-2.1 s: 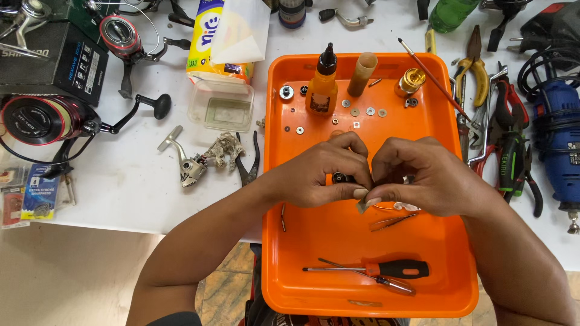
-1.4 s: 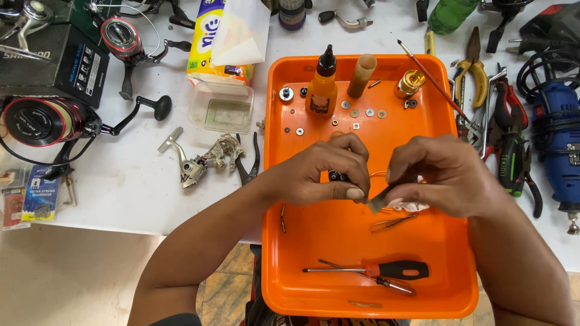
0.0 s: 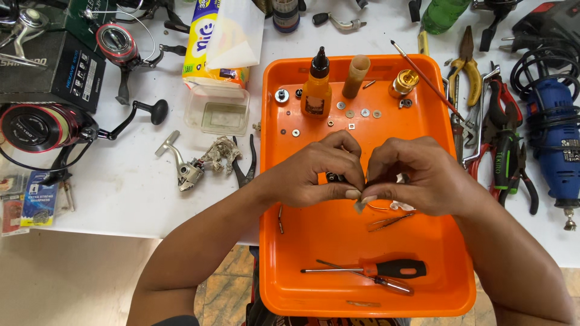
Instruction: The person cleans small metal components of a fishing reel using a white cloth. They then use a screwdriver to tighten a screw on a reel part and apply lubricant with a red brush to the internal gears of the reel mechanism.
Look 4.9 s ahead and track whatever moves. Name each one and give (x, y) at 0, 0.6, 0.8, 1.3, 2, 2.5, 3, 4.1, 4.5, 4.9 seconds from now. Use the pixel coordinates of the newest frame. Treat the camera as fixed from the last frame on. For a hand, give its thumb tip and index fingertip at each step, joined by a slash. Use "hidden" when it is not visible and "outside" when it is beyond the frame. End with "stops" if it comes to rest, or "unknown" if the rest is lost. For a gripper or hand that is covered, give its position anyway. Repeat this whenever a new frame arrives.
silver reel rotor: (334, 177) (324, 168) (325, 164) (325, 143) (329, 144) (356, 141) (356, 156) (356, 163) stops
small dark sandpaper piece: (361, 205) (359, 176) (353, 176) stops
tiny metal screw: hidden (348, 193) (352, 185) (355, 147) (331, 132) (312, 122) hidden hidden hidden hidden
left hand: (359, 195)/(359, 199) (347, 185)/(352, 193) (349, 181)/(354, 186) (348, 144)/(356, 151) (344, 144)/(350, 150) (305, 124)/(309, 121) (215, 105)/(211, 104) (205, 106)/(210, 109) (218, 108)/(231, 102) (216, 100)/(230, 100)
right hand: (366, 196)/(372, 176) (359, 177)/(362, 171) (368, 167)/(373, 164) (341, 174)/(362, 149) (336, 164)/(338, 137) (357, 164)/(357, 126) (357, 179)/(356, 140) (361, 188)/(356, 147) (363, 191)/(356, 148) (358, 187)/(355, 145)

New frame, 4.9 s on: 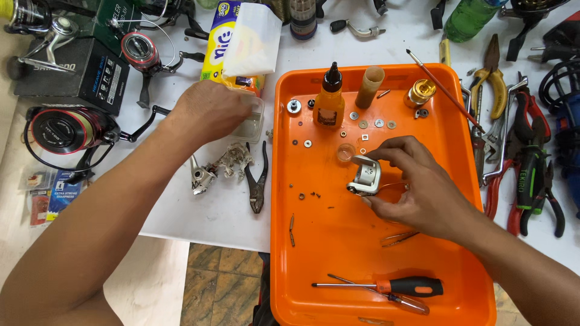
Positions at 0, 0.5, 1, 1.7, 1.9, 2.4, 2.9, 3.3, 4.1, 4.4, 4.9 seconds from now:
silver reel rotor: (365, 176) (333, 199) (331, 202) (339, 212) stops
crumpled white cloth: (411, 227) (411, 227) (411, 227) (411, 227) (411, 227) (465, 211) (495, 189) (416, 179) (438, 187) (419, 184) (429, 204)
left hand: (230, 107)/(244, 107) (233, 114)/(233, 115) (224, 109)/(231, 108) (233, 103)/(227, 109) (232, 101)/(228, 101) (221, 107)/(220, 112) (277, 123)/(286, 117) (375, 167)/(387, 163) (386, 168)/(394, 174) (389, 171)/(394, 173) (380, 143)/(382, 147)
right hand: (368, 201)/(367, 158) (341, 218)/(339, 178) (333, 219)/(346, 181) (405, 200)/(410, 176) (441, 201)/(442, 185) (482, 212)/(483, 199) (484, 177)/(481, 153) (390, 160)/(404, 144) (424, 166)/(424, 156) (402, 157)/(402, 153) (396, 183)/(405, 174)

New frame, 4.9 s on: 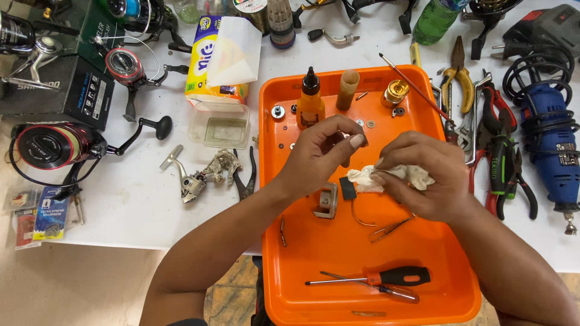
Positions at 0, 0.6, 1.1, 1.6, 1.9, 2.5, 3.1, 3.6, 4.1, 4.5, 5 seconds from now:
crumpled white cloth: (388, 177) (376, 156) (370, 144) (374, 151) (376, 155) (374, 159) (369, 147) (365, 151) (365, 164) (374, 171) (373, 164)
left hand: (358, 139)/(360, 143) (360, 152)/(354, 160) (359, 150)/(368, 147) (367, 167)/(355, 145) (367, 164)/(357, 170) (364, 161)/(358, 157) (357, 153)/(359, 137) (359, 151)/(361, 141) (361, 157)/(369, 147) (362, 159)/(367, 155) (359, 148)/(364, 147)
right hand: (375, 175)/(382, 166) (373, 160)/(375, 141) (378, 146)/(375, 138) (380, 145)/(379, 140) (375, 149)/(375, 144) (371, 153)/(370, 148) (372, 155)/(376, 137) (373, 157)/(383, 139) (372, 159)/(372, 146) (377, 151)/(374, 148) (374, 146)/(369, 143)

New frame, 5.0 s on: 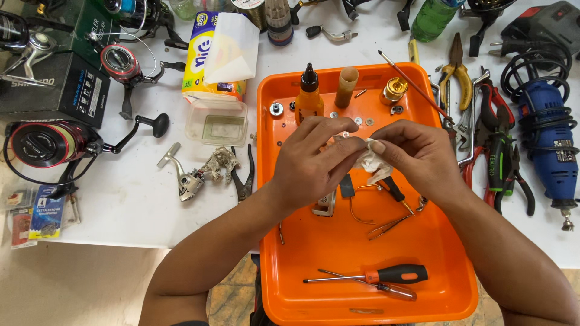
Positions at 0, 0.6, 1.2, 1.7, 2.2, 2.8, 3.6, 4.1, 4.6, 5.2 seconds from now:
silver reel rotor: (324, 205) (324, 205) (324, 205) (324, 205) (324, 205) (327, 205) (353, 179) (358, 160) (360, 161) (358, 169)
crumpled white cloth: (373, 161) (378, 150) (413, 191) stops
tiny metal screw: hidden hidden (374, 155) (372, 183) (374, 163) (380, 147) (391, 152) (371, 172) hidden hidden
left hand: (360, 144)/(365, 144) (347, 141)/(347, 140) (364, 155)/(371, 153) (370, 182)/(364, 162) (367, 159)/(350, 144) (321, 223)/(347, 185) (357, 193)/(367, 173) (368, 184)/(361, 152) (368, 185)/(359, 150) (369, 194)/(363, 165)
right hand: (375, 143)/(369, 139) (388, 142)/(388, 141) (378, 167)/(380, 155) (370, 184)/(376, 171) (376, 163)/(383, 158) (380, 143)/(388, 141) (401, 153)/(398, 150) (373, 176)/(382, 167) (384, 165)/(381, 173) (374, 183)/(375, 170)

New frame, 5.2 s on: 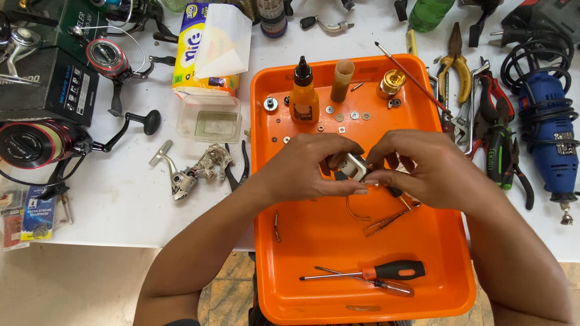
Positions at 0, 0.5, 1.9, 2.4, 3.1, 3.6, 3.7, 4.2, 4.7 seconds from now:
silver reel rotor: (352, 168) (355, 178) (352, 167) (349, 164) (347, 159) (346, 158) (344, 155) (336, 136) (327, 124)
small black screwdriver with gold collar: (395, 192) (395, 192) (406, 152) (420, 158) (409, 169) (403, 172) (400, 176) (385, 166) (387, 160)
tiny metal screw: hidden hidden hidden (367, 167) (363, 165) (363, 164) (361, 162) (351, 144) (345, 134)
left hand: (364, 191)/(358, 161) (359, 195)/(367, 167) (358, 176)/(364, 162) (358, 176)/(357, 163) (358, 170)/(355, 160) (356, 168)/(355, 157) (354, 167)/(352, 157) (350, 146)/(345, 133) (341, 139)/(335, 122)
right hand: (369, 179)/(370, 166) (370, 186)/(367, 164) (398, 157)/(408, 148) (433, 169)/(440, 138) (403, 183)/(427, 151) (397, 184)/(420, 157) (391, 188)/(417, 163) (368, 187)/(394, 162) (370, 180)/(409, 164)

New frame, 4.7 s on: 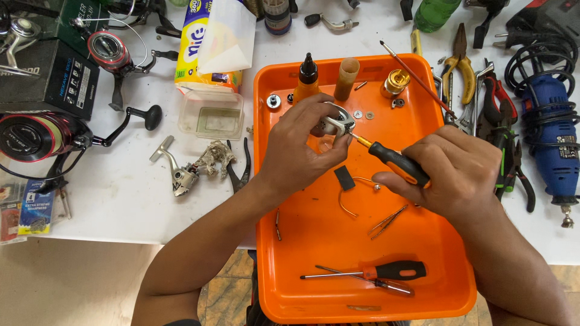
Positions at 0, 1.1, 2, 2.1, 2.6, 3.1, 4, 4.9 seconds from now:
silver reel rotor: (333, 122) (328, 118) (329, 119) (330, 119) (332, 121) (329, 119) (324, 110) (328, 110)
small black screwdriver with gold collar: (392, 159) (388, 151) (388, 154) (387, 154) (389, 156) (388, 157) (383, 152) (386, 150)
tiny metal screw: (350, 132) (343, 126) (344, 129) (345, 129) (347, 132) (344, 129) (341, 125) (345, 127)
left hand: (346, 137)/(340, 120) (336, 130)/(330, 110) (337, 133)/(331, 113) (336, 133)/(331, 114) (338, 135)/(333, 118) (335, 134)/(330, 115) (333, 126)/(324, 105) (341, 124)/(328, 110)
right hand: (375, 179)/(414, 164) (396, 164)/(414, 138) (395, 168)/(411, 146) (395, 169)/(417, 164) (397, 161)/(422, 165) (395, 176)/(407, 150) (365, 158)/(382, 138) (370, 153)/(377, 137)

